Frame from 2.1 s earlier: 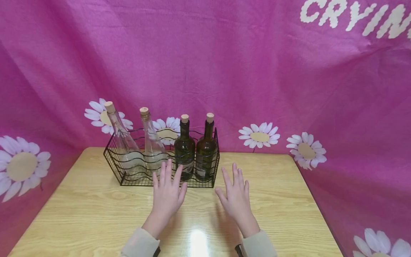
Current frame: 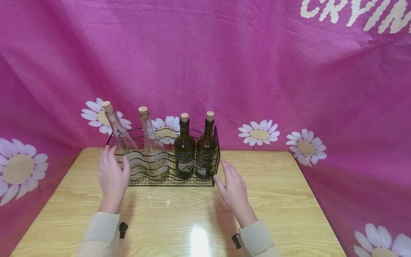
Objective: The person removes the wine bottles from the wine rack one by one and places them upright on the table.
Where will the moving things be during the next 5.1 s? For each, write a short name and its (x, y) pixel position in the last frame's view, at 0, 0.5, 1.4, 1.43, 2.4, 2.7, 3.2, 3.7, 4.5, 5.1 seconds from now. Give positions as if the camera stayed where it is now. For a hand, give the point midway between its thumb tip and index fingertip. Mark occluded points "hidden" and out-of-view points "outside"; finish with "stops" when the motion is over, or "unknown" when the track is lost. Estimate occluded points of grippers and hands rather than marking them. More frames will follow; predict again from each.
left hand: (126, 151) (108, 144) (110, 144) (110, 144) (110, 146) (110, 146) (109, 144) (119, 130) (195, 137) (206, 136)
right hand: (220, 165) (219, 166) (219, 166) (219, 165) (225, 147) (224, 142) (224, 139) (224, 140) (223, 143) (223, 144)

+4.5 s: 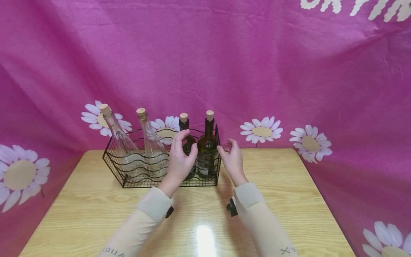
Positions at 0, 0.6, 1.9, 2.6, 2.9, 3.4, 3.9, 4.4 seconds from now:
left hand: (194, 137) (206, 136) (215, 132) (214, 132) (216, 131) (215, 129) (215, 129) (215, 123)

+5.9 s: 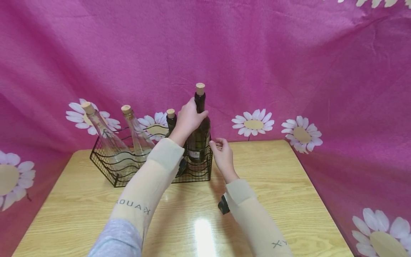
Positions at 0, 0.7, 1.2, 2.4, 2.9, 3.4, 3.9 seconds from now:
dark green wine bottle with cork: (199, 128) (199, 120) (199, 115) (197, 105) (200, 106) (206, 110) (213, 118)
left hand: (206, 107) (206, 97) (207, 91) (204, 79) (208, 79) (216, 82) (223, 90)
right hand: (216, 140) (214, 142) (215, 142) (216, 132) (211, 125) (211, 124) (215, 129)

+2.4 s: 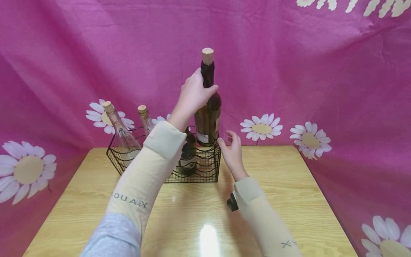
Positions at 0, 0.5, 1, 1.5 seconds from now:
dark green wine bottle with cork: (207, 106) (211, 108) (216, 112) (223, 119)
left hand: (215, 83) (219, 83) (226, 85) (233, 92)
right hand: (224, 134) (220, 126) (220, 125) (224, 130)

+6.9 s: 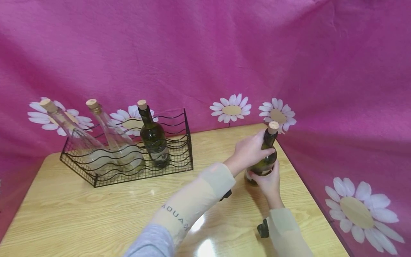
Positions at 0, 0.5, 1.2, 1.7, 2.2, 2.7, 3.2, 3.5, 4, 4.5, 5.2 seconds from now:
dark green wine bottle with cork: (262, 158) (269, 160) (274, 160) stops
left hand: (271, 142) (279, 144) (285, 145) (284, 145) (283, 144) (272, 141) (257, 139) (246, 136) (219, 130) (198, 123) (167, 124)
right hand: (260, 160) (267, 163) (270, 164) (271, 163) (272, 163) (282, 157) (275, 156) (258, 152) (238, 143) (226, 136) (209, 131)

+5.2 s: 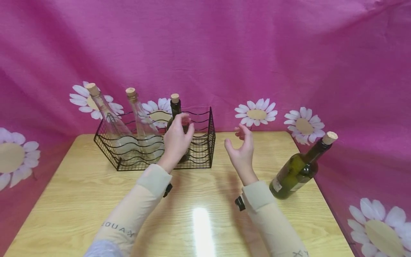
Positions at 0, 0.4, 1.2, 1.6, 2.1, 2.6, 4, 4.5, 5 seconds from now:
left hand: (194, 120) (182, 121) (178, 120) (179, 119) (181, 117) (184, 117) stops
right hand: (234, 132) (225, 129) (219, 122) (218, 123) (219, 124) stops

